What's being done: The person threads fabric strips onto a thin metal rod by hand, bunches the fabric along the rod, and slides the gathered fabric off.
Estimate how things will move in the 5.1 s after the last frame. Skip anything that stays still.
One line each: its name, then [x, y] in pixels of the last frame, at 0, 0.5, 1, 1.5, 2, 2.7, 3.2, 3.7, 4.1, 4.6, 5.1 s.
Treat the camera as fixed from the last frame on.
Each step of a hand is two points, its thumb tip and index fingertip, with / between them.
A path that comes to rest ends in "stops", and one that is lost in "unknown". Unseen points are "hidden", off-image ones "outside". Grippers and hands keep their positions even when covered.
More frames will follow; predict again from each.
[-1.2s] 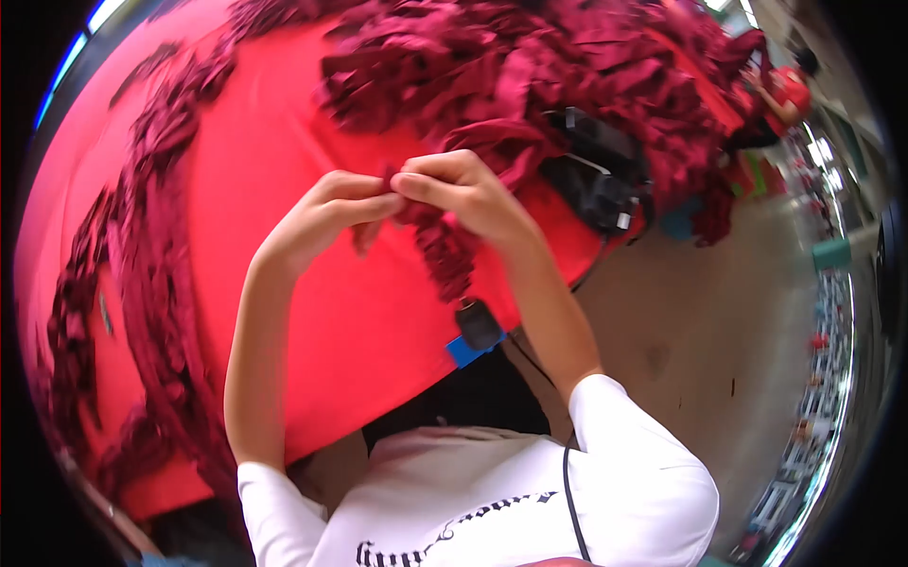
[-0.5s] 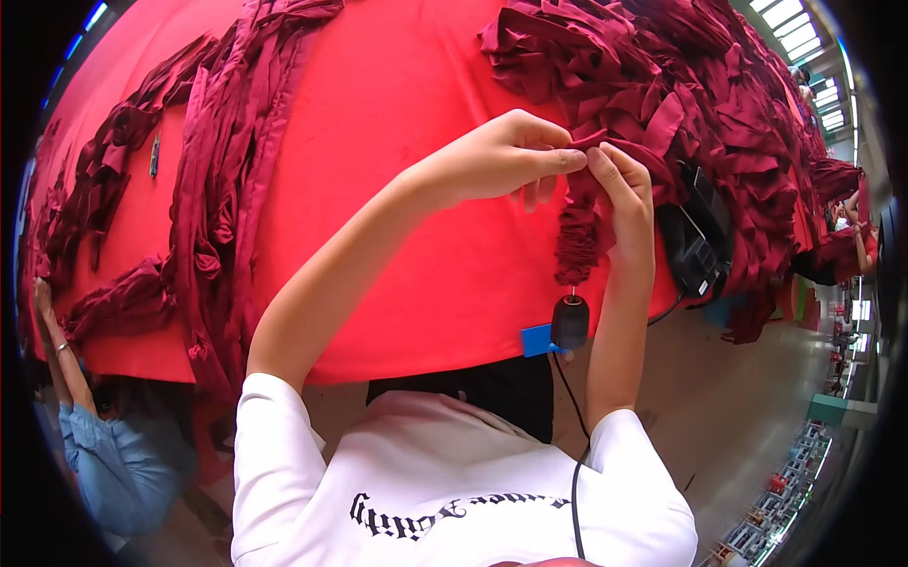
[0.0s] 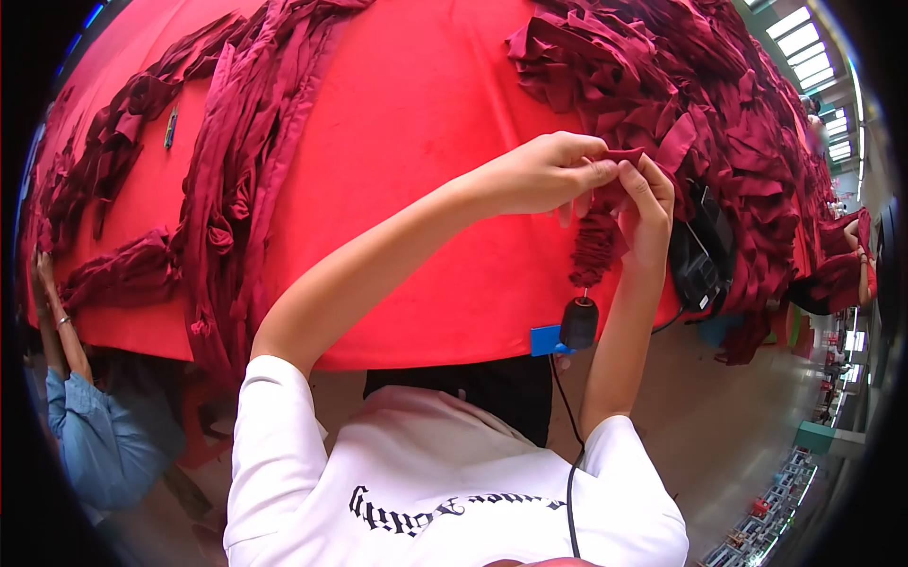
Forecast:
long maroon fabric strip: [597, 230] [597, 227] [602, 228] [600, 237] [600, 229] [679, 55] [718, 140] [606, 363] [458, 409] outside outside
left hand: [617, 167]/[608, 186] [614, 157]/[601, 182] [605, 159]/[583, 183] [597, 198]/[572, 217] [612, 155]/[594, 180] [676, 81]/[672, 91] [688, 253]/[670, 280] [399, 510]/[377, 514] [266, 552]/[259, 552] outside unknown
right hand: [627, 158]/[614, 163] [620, 163]/[605, 162] [619, 156]/[607, 169] [605, 166]/[597, 189] [626, 152]/[618, 174] [723, 48]/[702, 75] [773, 34]/[762, 34] [797, 105]/[790, 108] [731, 30]/[728, 35] outside [377, 529]/[318, 516]

